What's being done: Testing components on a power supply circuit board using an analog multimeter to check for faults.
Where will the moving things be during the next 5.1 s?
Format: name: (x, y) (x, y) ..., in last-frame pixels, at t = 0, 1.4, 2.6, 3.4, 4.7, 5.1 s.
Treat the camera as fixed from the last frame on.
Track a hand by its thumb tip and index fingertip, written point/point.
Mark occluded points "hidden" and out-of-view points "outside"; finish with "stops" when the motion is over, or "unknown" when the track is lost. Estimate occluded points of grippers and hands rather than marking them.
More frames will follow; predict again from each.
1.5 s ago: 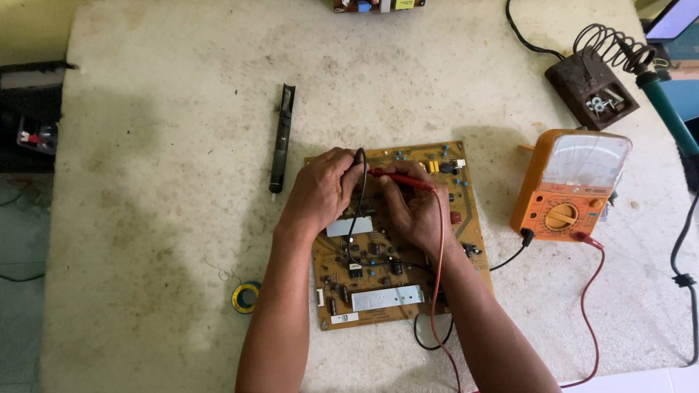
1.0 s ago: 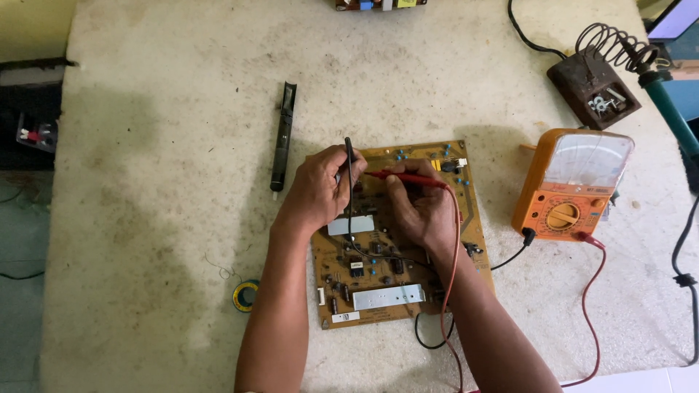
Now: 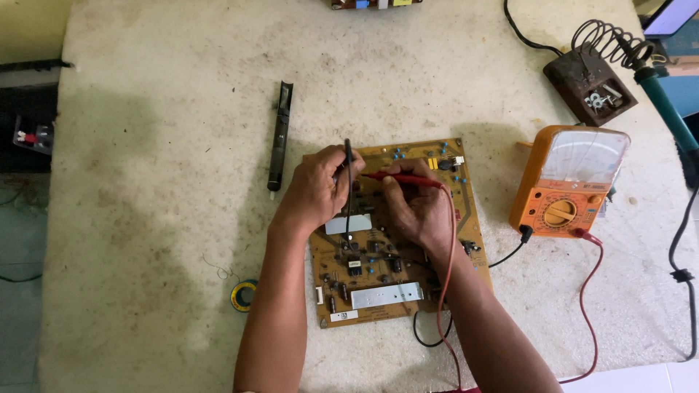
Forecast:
red multimeter probe: (404, 178) (403, 179) (411, 182) (412, 182) (392, 208) (394, 207)
black multimeter probe: (349, 155) (354, 160) (343, 178) (346, 175) (356, 166) (357, 167)
left hand: (363, 161)/(363, 169) (362, 162)/(364, 165) (357, 188)/(360, 186) (361, 183)/(362, 185) (362, 180)/(363, 178) (364, 182)/(363, 179)
right hand: (385, 180)/(387, 172) (383, 181)/(383, 174) (394, 183)/(395, 180) (391, 181)/(393, 180) (370, 204)/(372, 200) (370, 204)/(372, 199)

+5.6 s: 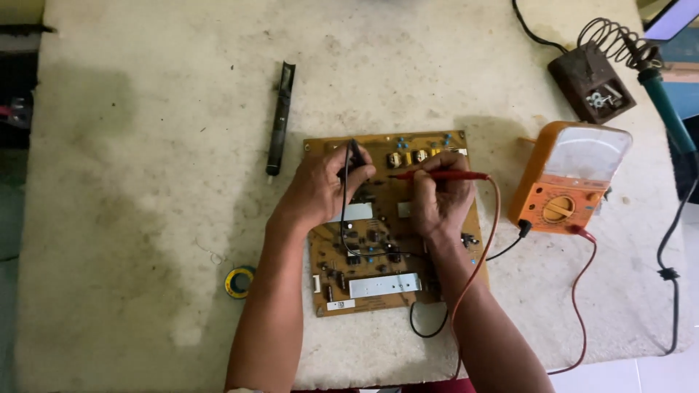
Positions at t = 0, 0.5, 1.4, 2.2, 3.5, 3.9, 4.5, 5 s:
red multimeter probe: (442, 175) (436, 172) (445, 190) (418, 189) (428, 186) (426, 183) (421, 183) (426, 189)
black multimeter probe: (356, 155) (364, 158) (378, 154) (383, 152) (369, 148) (352, 156) (354, 159) (355, 152)
left hand: (369, 166)/(369, 167) (379, 165)/(379, 166) (393, 167)/(388, 165) (380, 170)/(381, 166) (384, 164)/(381, 167) (370, 174)/(364, 178) (366, 174)/(365, 176) (373, 167)/(372, 171)
right hand: (427, 168)/(433, 171) (419, 171)/(423, 171) (423, 180)/(431, 182) (394, 184)/(398, 180) (409, 180)/(413, 180) (401, 180)/(406, 182) (401, 179)/(405, 177) (404, 184)/(408, 183)

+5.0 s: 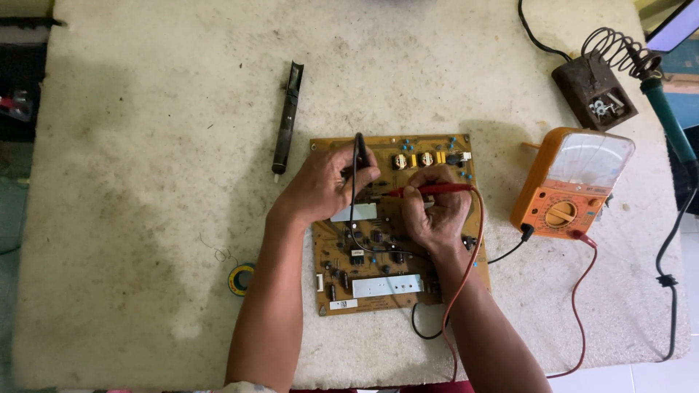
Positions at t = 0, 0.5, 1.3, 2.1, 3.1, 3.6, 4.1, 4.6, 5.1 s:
red multimeter probe: (430, 189) (418, 197) (410, 198) (434, 177) stops
black multimeter probe: (362, 151) (374, 151) (374, 150) (363, 166) (362, 163) (366, 167) stops
left hand: (379, 166)/(378, 171) (384, 171)/(379, 173) (382, 171)/(381, 172) (379, 182)/(376, 183) (379, 181)/(378, 182) (381, 185)/(378, 182) (381, 183)/(377, 182) (380, 185)/(378, 184) (380, 189)/(376, 186)
right hand: (409, 184)/(413, 183) (391, 191)/(396, 192) (385, 194)/(389, 190) (417, 178)/(418, 178) (416, 179)/(417, 180) (413, 181)/(412, 180) (412, 181)/(412, 181) (411, 182)/(411, 181) (418, 177)/(418, 177)

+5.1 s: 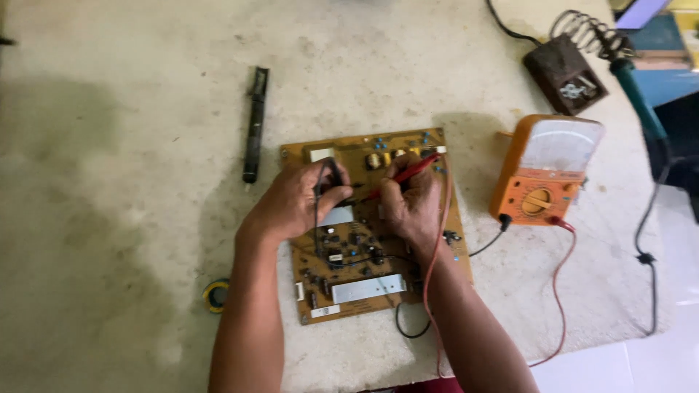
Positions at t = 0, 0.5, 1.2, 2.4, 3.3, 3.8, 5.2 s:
red multimeter probe: (405, 175) (403, 176) (404, 174) (519, 192) (508, 214) (505, 214) (498, 209)
black multimeter probe: (334, 172) (332, 175) (334, 174) (302, 150) (308, 158) (310, 160) (294, 157)
left hand: (351, 191)/(348, 188) (352, 187)/(350, 182) (351, 191)/(348, 184) (321, 155)/(323, 143) (335, 162)/(329, 154) (335, 163)/(332, 155) (317, 164)/(312, 149)
right hand: (390, 176)/(391, 176) (385, 182)/(384, 176) (387, 180)/(386, 175) (501, 186)/(518, 183) (497, 205)/(504, 206) (492, 202)/(500, 203) (486, 197)/(493, 197)

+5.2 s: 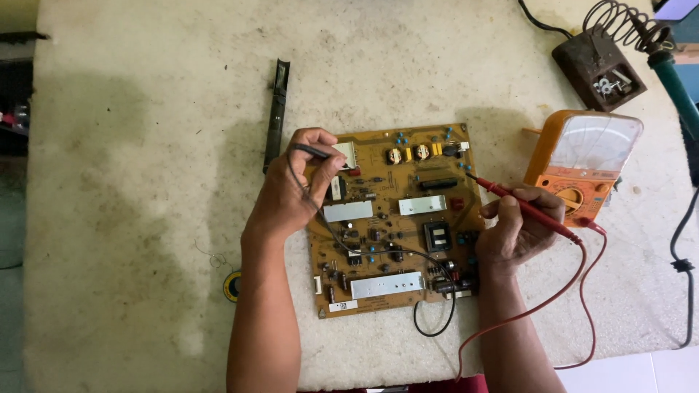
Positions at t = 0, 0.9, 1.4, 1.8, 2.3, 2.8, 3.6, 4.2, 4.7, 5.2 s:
red multimeter probe: (524, 209) (487, 224) (427, 226) (418, 242) (400, 237) (397, 227) (396, 227) (395, 233) (395, 236) (416, 230)
black multimeter probe: (317, 152) (310, 217) (298, 222) (302, 227) (308, 236) (309, 234) (305, 221) (312, 234) stops
left hand: (340, 159)/(334, 144) (326, 219)/(328, 209) (314, 223)/(312, 217) (322, 231)/(321, 233) (325, 235)/(324, 242) (327, 234)/(326, 243) (325, 225)/(322, 225) (330, 236)/(329, 243) (332, 234)/(330, 239) (331, 235)/(329, 230)
right hand: (512, 196)/(519, 197) (459, 211)/(469, 206) (404, 220)/(413, 217) (391, 240)/(399, 233) (377, 240)/(382, 232) (375, 235)/(382, 223) (379, 237)/(385, 228) (377, 240)/(385, 232) (373, 240)/(377, 230) (397, 231)/(402, 225)

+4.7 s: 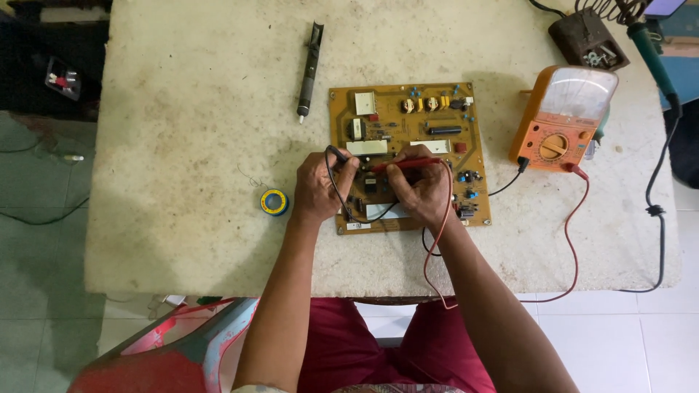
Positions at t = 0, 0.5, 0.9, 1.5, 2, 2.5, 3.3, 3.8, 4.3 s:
red multimeter probe: (406, 164) (424, 160) (425, 168) (422, 168) (421, 167) (423, 165) (419, 164) (420, 163) (426, 165)
left hand: (354, 155)/(352, 162) (354, 154)/(352, 153) (374, 163)/(364, 161) (371, 163)/(363, 163) stops
right hand: (388, 167)/(392, 159) (408, 160)/(412, 156) (406, 169)/(412, 167) (404, 168)/(409, 166) (404, 169)/(409, 165) (402, 167)/(407, 162) (398, 163)/(405, 160) (403, 163)/(408, 159) (410, 163)/(415, 160)

